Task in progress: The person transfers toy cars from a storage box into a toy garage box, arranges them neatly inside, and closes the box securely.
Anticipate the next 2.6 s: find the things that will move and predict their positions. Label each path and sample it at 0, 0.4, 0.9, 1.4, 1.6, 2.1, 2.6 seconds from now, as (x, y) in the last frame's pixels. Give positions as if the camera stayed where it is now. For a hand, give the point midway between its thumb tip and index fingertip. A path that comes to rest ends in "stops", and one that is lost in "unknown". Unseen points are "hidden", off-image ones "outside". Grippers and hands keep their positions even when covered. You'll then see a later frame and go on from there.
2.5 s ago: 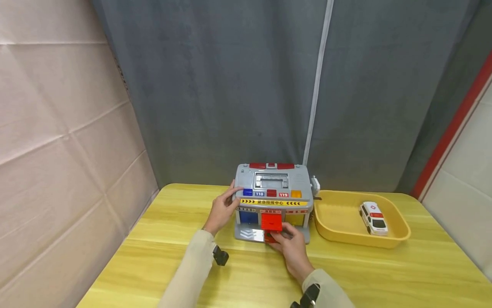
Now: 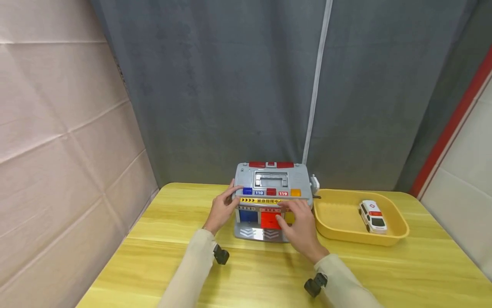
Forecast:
right hand: (278, 212) (274, 205) (275, 204) (277, 203) (277, 203) (277, 203) (268, 202)

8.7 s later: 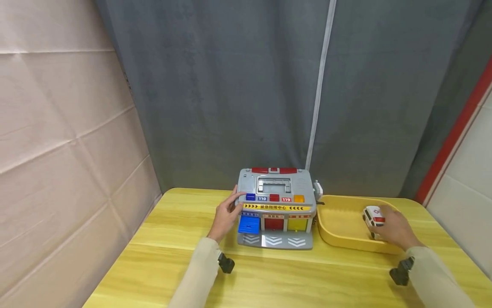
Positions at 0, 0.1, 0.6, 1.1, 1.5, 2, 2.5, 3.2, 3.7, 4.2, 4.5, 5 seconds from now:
white toy ambulance: (374, 220) (373, 219) (371, 218) (368, 217) (368, 216) (363, 212) (352, 216) (334, 228) (327, 236) (316, 240) (307, 242) (295, 242)
right hand: (378, 219) (378, 221) (377, 222) (369, 216) (368, 212) (367, 211) (357, 217) (340, 231) (331, 243) (321, 248) (312, 251) (301, 251)

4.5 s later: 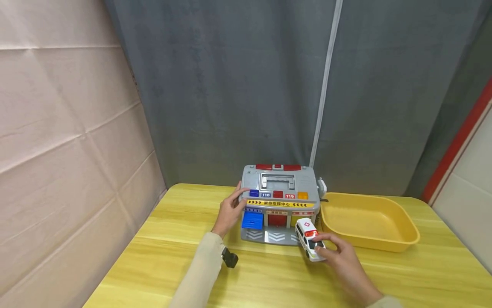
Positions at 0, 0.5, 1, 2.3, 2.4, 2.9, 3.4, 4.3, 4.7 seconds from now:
white toy ambulance: (310, 239) (298, 239) (290, 238) (258, 238) (257, 237) (255, 235) hidden hidden hidden
right hand: (315, 248) (303, 248) (295, 246) (257, 240) (256, 238) (254, 235) (252, 230) (263, 226) (259, 211)

